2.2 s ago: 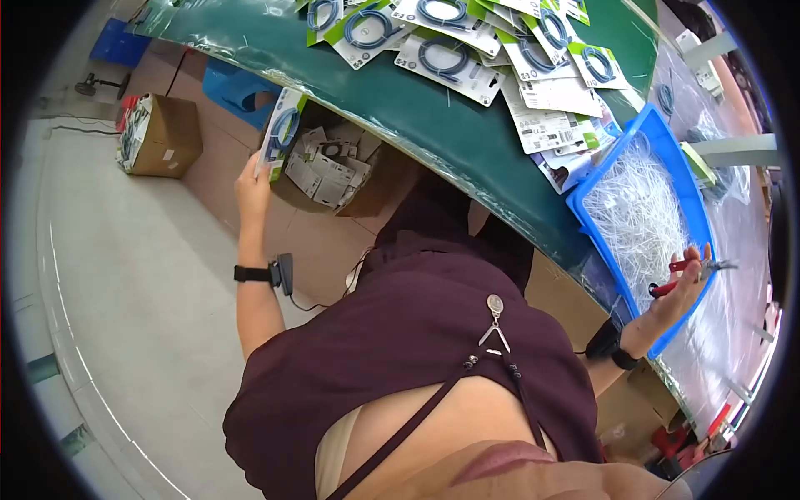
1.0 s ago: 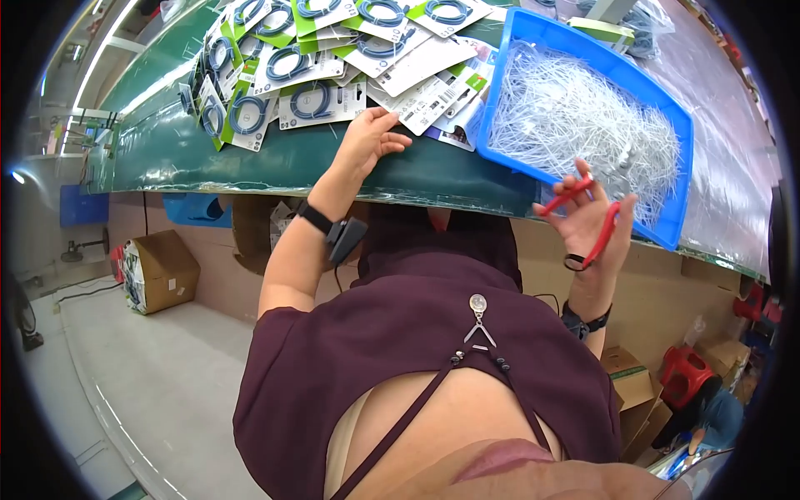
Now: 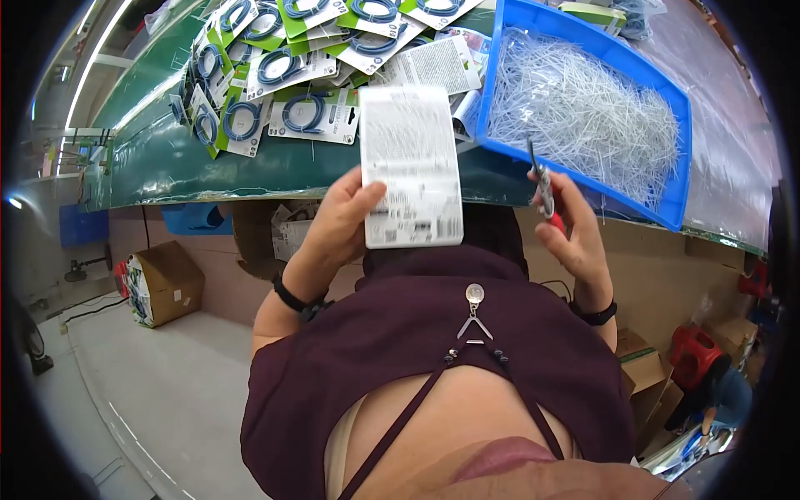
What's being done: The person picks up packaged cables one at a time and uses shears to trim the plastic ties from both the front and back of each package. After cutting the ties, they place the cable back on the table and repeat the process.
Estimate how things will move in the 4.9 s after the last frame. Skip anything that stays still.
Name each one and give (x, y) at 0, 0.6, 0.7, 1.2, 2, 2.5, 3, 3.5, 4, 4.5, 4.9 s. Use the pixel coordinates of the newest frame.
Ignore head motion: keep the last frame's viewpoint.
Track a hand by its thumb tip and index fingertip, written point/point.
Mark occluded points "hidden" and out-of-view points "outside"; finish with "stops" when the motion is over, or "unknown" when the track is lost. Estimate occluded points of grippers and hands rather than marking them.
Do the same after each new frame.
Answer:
red-handled shears: (545, 194) (578, 163) (583, 162) (592, 157) (611, 177) (602, 178) (608, 158) (655, 162) (658, 145) (597, 154) (595, 148)
blue cable on green-white card: (410, 165) (506, 99) (511, 99) (528, 96) (561, 83) (564, 87) (572, 98) (607, 105) (583, 129) (544, 49) (534, 54)
left hand: (381, 182)/(398, 164) (508, 150)/(508, 106) (518, 159)/(517, 112) (537, 171)/(537, 114) (576, 135)/(573, 98) (582, 141)/(579, 103) (585, 155)/(586, 113) (574, 164)/(592, 117) (554, 114)/(565, 107) (528, 71)/(549, 66) (530, 81)/(547, 71)
right hand: (532, 234)/(536, 177) (575, 196)/(600, 159) (578, 196)/(601, 160) (588, 189)/(612, 158) (605, 207)/(631, 178) (595, 205)/(620, 177) (599, 185)/(628, 158) (615, 170)/(628, 146) (640, 144)/(635, 125) (590, 182)/(625, 151) (592, 174)/(623, 144)

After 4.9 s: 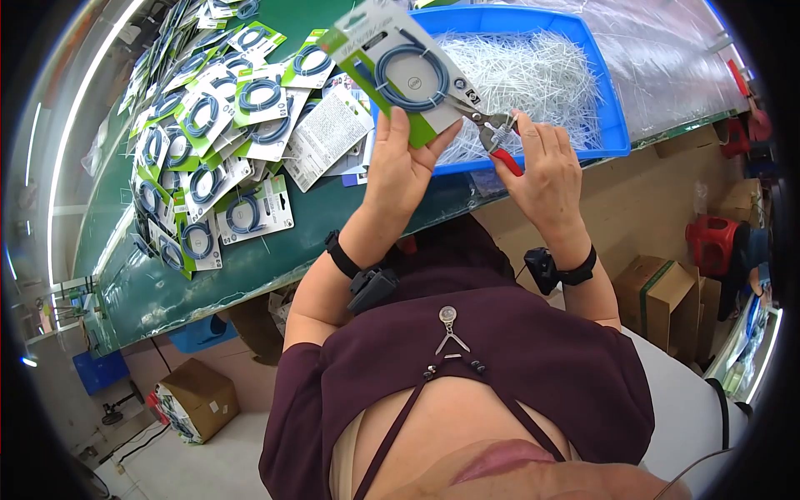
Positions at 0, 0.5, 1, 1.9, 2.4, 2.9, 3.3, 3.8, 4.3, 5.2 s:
red-handled shears: (492, 130) (527, 103) (456, 99) (492, 71) (507, 122) (499, 135) (444, 164) (483, 149) (488, 145) (488, 131)
blue cable on green-white card: (400, 71) (405, 78) (407, 80) (279, 342) hidden hidden hidden hidden hidden hidden
blue cable on green-white card: (252, 210) (252, 210) (252, 210) (252, 210) (252, 210) (230, 256) (336, 166) (403, 141) (424, 137) (449, 143)
left hand: (398, 106)/(412, 85) (414, 117)/(424, 94) (417, 126)/(426, 101) (259, 356)/(254, 356) (237, 225)/(203, 228) (213, 250)/(208, 238) (326, 143)/(358, 109) (394, 111)/(431, 92) (428, 114)/(442, 99) (457, 121)/(466, 105)
right hand: (504, 155)/(517, 111) (502, 130)/(519, 88) (478, 124)/(476, 84) (521, 76)/(470, 64) (528, 106)/(478, 112) (513, 121)/(470, 116) (459, 190)/(464, 139) (487, 180)/(505, 134) (492, 170)/(509, 131) (490, 161)/(508, 121)

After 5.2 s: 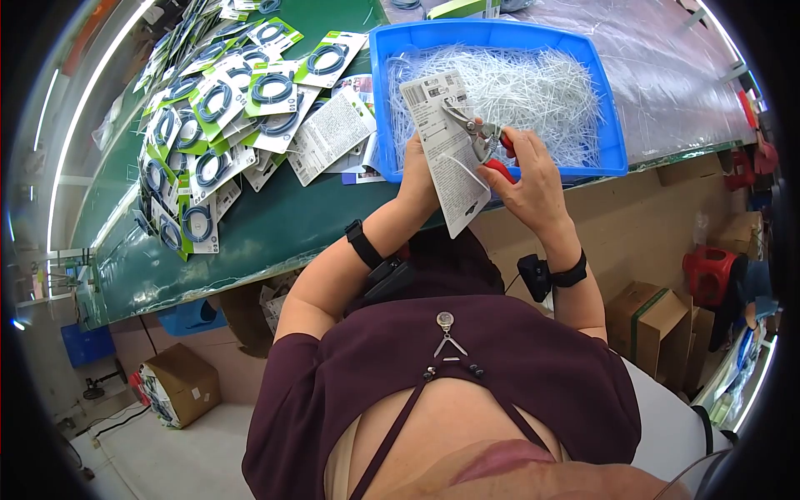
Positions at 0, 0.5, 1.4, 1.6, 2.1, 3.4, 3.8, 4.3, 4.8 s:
red-handled shears: (482, 139) (486, 145) (483, 169) (484, 177) (452, 166) (456, 117) (471, 119) (502, 133) (526, 97)
blue cable on green-white card: (446, 150) (447, 149) (447, 132) (449, 133) (268, 153) (413, 116) (424, 114) (442, 111) (482, 112)
left hand: (454, 127)/(464, 114) (464, 135)/(466, 119) (454, 112)/(460, 100) (455, 111)/(463, 100) (235, 171)/(239, 154) (393, 114)/(394, 105) (409, 114)/(409, 105) (442, 122)/(430, 116) (480, 122)/(471, 91)
right hand: (482, 169)/(504, 131) (487, 170)/(502, 138) (480, 196)/(501, 163) (481, 205)/(500, 170) (450, 183)/(439, 157) (476, 146)/(481, 87) (489, 150)/(500, 92) (511, 163)/(534, 121) (516, 124)/(537, 82)

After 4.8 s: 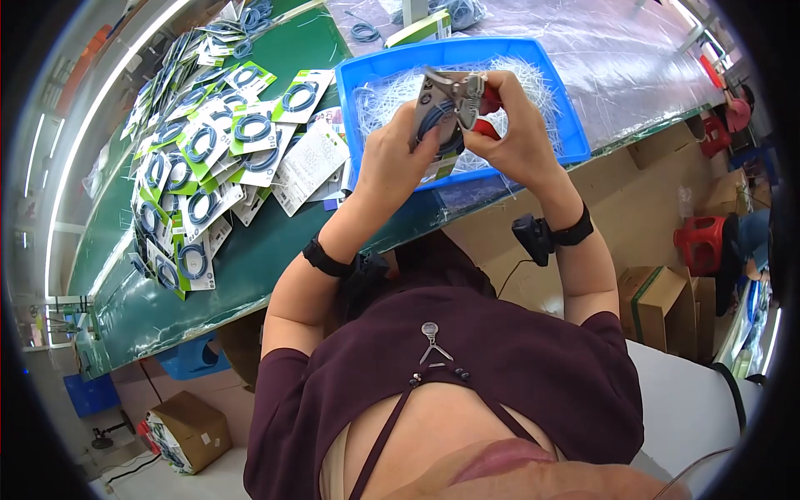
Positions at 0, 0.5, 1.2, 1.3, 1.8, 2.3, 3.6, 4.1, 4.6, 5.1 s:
red-handled shears: (469, 99) (469, 81) (474, 72) (482, 72) (491, 84) (465, 96) (474, 121) (425, 179) (440, 169) (470, 175)
blue cable on green-white card: (440, 122) (452, 99) (452, 79) (457, 76) (318, 110) (256, 364) hidden hidden hidden hidden
blue cable on green-white card: (210, 205) (210, 205) (210, 205) (210, 205) (210, 205) (210, 205) (196, 220) (340, 174) (377, 164) (410, 162)
left hand: (435, 130)/(424, 104) (436, 123)/(433, 77) (429, 114)/(432, 70) (429, 116)/(432, 70) (304, 119)/(282, 76) (246, 366)/(234, 359) (190, 242)/(190, 235) (316, 151)/(349, 115) (368, 137)/(388, 110) (415, 137)/(422, 113)
right hand: (465, 124)/(476, 84) (459, 106)/(475, 71) (451, 88)/(470, 60) (453, 87)/(469, 58) (491, 99)/(501, 64) (497, 89)/(445, 81) (492, 137)/(459, 120) (437, 197)/(443, 161) (448, 194)/(458, 159) (475, 198)/(484, 162)

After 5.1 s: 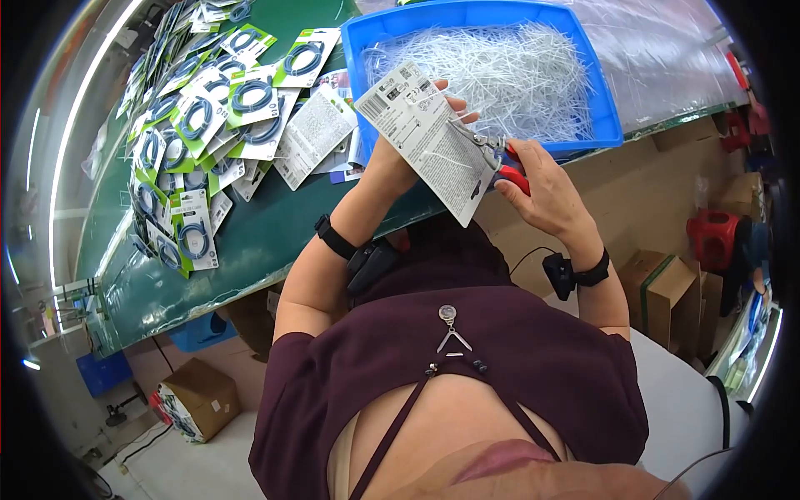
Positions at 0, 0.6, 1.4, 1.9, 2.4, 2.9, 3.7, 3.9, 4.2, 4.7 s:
red-handled shears: (495, 156) (526, 161) (511, 142) (519, 163) (515, 164) (527, 167) (531, 110) (528, 107) (527, 108) (534, 119)
blue cable on green-white card: (428, 139) (476, 138) (478, 135) (456, 117) (462, 118) (479, 117) (470, 89) (468, 88) (466, 81) (473, 84)
left hand: (435, 112)/(443, 82) (476, 99)/(484, 91) (489, 107)/(495, 88) (453, 85)/(463, 70) (463, 87)/(469, 69) (475, 101)/(473, 78) (467, 116)/(452, 77) (469, 119)/(452, 79) (465, 119)/(449, 85) (468, 119)/(450, 94)
right hand: (500, 183)/(512, 142) (529, 182)/(540, 161) (516, 168)/(531, 144) (525, 192)/(539, 158) (519, 194)/(537, 157) (532, 190)/(538, 167) (536, 145)/(564, 110) (533, 141)/(561, 105) (536, 144)/(562, 107) (536, 154)/(562, 120)

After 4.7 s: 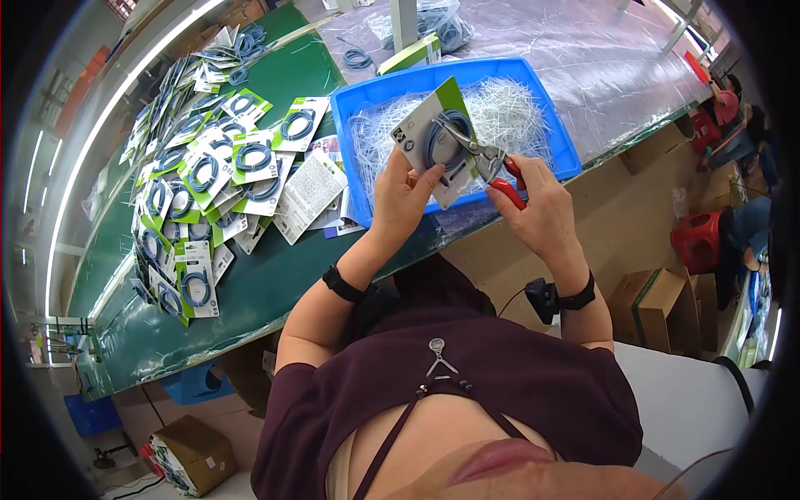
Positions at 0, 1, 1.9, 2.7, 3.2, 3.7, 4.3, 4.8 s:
red-handled shears: (489, 161) (569, 84) (431, 135) (415, 170) (478, 149) (487, 164) (469, 166) (485, 174)
blue cable on green-white card: (439, 140) (386, 115) hidden hidden hidden hidden hidden hidden
blue cable on green-white card: (195, 282) (195, 282) (195, 282) (322, 140) (416, 120) (437, 130) stops
left hand: (437, 169)/(421, 150) (371, 162)/(361, 120) (203, 318)/(169, 317) (273, 173)/(350, 131) (381, 148)/(437, 126) (413, 145)/(446, 133) unknown
right hand: (494, 189)/(512, 157) (521, 102)/(523, 95) (419, 158)/(415, 133) (426, 196)/(431, 153) (477, 174)/(497, 138) (483, 188)/(500, 163) (469, 190)/(483, 158) (484, 199)/(501, 168)

